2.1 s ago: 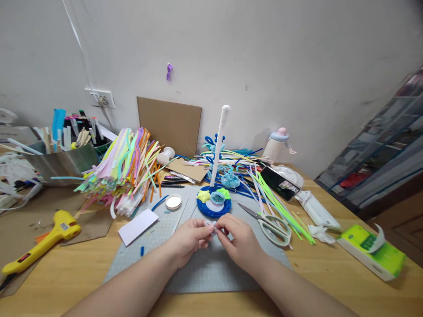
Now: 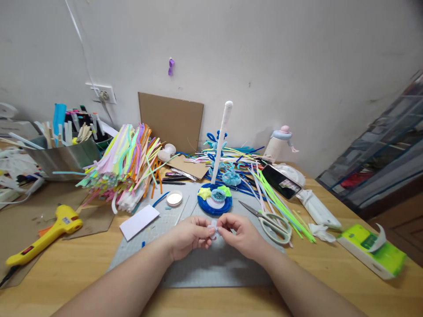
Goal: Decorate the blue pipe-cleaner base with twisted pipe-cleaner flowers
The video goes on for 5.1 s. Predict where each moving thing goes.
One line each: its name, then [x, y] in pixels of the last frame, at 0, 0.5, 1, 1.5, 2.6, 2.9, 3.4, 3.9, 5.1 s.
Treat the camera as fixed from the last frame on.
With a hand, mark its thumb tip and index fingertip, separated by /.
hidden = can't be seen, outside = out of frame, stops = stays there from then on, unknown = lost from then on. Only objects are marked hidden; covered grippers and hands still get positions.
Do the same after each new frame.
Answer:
small pale lavender pipe-cleaner flower: [214, 228] [214, 229] [213, 225] [215, 225] [217, 219] [216, 221] [215, 222] stops
left hand: [219, 230]/[217, 233] [218, 232]/[215, 235] [220, 229]/[213, 230] [222, 230]/[214, 229] [214, 219]/[212, 214] [223, 227]/[217, 230] [220, 223]/[215, 224] stops
right hand: [218, 228]/[218, 233] [220, 233]/[219, 237] [220, 231]/[218, 236] [216, 231]/[221, 233] [219, 218]/[224, 226] [217, 221]/[219, 231] [215, 223]/[218, 232] [216, 222]/[220, 225] [218, 228]/[216, 228]

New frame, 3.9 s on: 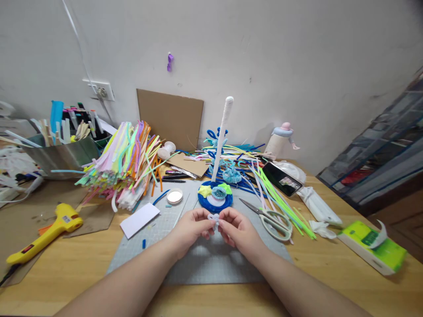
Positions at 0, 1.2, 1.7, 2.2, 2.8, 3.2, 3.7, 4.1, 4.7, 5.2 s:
left hand: [219, 220]/[215, 223] [219, 223]/[216, 223] [220, 225]/[213, 218] [219, 221]/[215, 221] [222, 227]/[216, 222] [221, 229]/[216, 224] [216, 222]/[214, 221] [217, 224]/[217, 225] [221, 227]/[216, 227] [220, 224]/[216, 224]
right hand: [216, 219]/[220, 222] [219, 226]/[217, 225] [219, 228]/[217, 227] [219, 226]/[219, 225] [215, 225]/[219, 228] [216, 223]/[221, 228] [221, 225]/[217, 223] [222, 226]/[216, 224] [223, 230]/[218, 232] [222, 227]/[220, 229]

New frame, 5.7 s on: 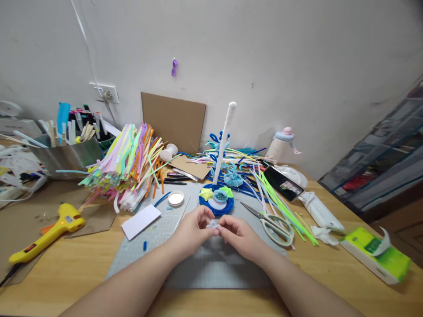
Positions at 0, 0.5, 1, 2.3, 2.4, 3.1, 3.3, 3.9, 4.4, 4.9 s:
small pale lavender pipe-cleaner flower: [214, 225] [215, 225] [216, 226] [216, 226] [215, 228] [217, 224] [215, 223] [216, 227] [216, 233] [213, 230]
left hand: [223, 231]/[215, 220] [223, 230]/[214, 228] [219, 230]/[217, 230] [223, 232]/[216, 228] [224, 232]/[216, 229] [225, 228]/[218, 226] [220, 227]/[216, 228] [221, 229]/[217, 229] [225, 238]/[216, 235] [222, 236]/[215, 231]
right hand: [217, 227]/[219, 234] [219, 230]/[217, 238] [217, 225]/[220, 233] [219, 229]/[219, 227] [219, 228]/[219, 229] [219, 221]/[223, 229] [220, 225]/[219, 224] [221, 232]/[219, 232] [218, 230]/[219, 232] [219, 231]/[219, 239]

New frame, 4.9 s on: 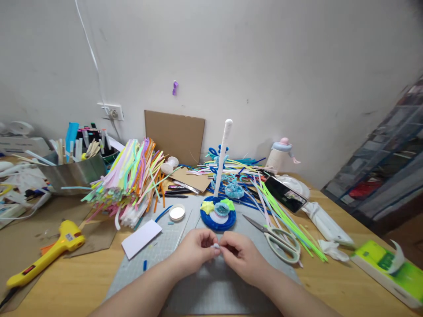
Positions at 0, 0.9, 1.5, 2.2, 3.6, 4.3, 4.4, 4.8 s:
small pale lavender pipe-cleaner flower: [216, 247] [216, 243] [217, 237] [220, 243] stops
left hand: [225, 253]/[218, 249] [221, 248]/[216, 250] [221, 241]/[216, 239] [224, 244]/[217, 244] [217, 246]/[215, 249] [217, 239]/[217, 242] stops
right hand: [221, 248]/[222, 257] [223, 248]/[220, 246] [221, 239]/[221, 236] [219, 244]/[222, 251] [219, 243]/[223, 252] [217, 238]/[219, 245] stops

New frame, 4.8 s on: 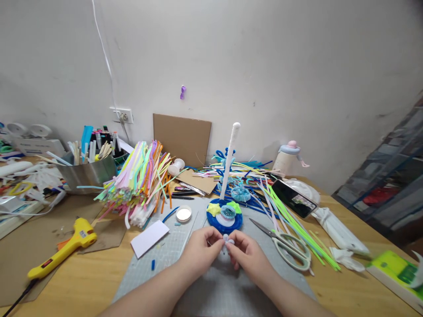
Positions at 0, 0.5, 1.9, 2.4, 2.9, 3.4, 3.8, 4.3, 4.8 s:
left hand: [225, 241]/[224, 244] [225, 246]/[222, 250] [227, 240]/[220, 243] [227, 245]/[222, 246] [229, 242]/[225, 241] [231, 243]/[224, 243] [232, 244]/[224, 244] [223, 251]/[222, 251] [228, 241]/[223, 242]

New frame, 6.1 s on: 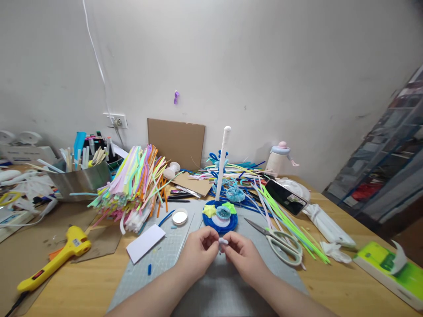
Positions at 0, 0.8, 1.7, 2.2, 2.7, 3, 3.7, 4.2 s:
left hand: [220, 242]/[221, 245] [222, 247]/[226, 245] [224, 245]/[218, 247] [218, 231]/[216, 237] [227, 243]/[222, 244] [225, 242]/[221, 242] [227, 244]/[222, 241] [223, 247]/[223, 242]
right hand: [220, 243]/[222, 250] [230, 247]/[225, 246] [220, 244]/[223, 251] [231, 242]/[225, 241] [230, 232]/[227, 239] [224, 241]/[225, 248] stops

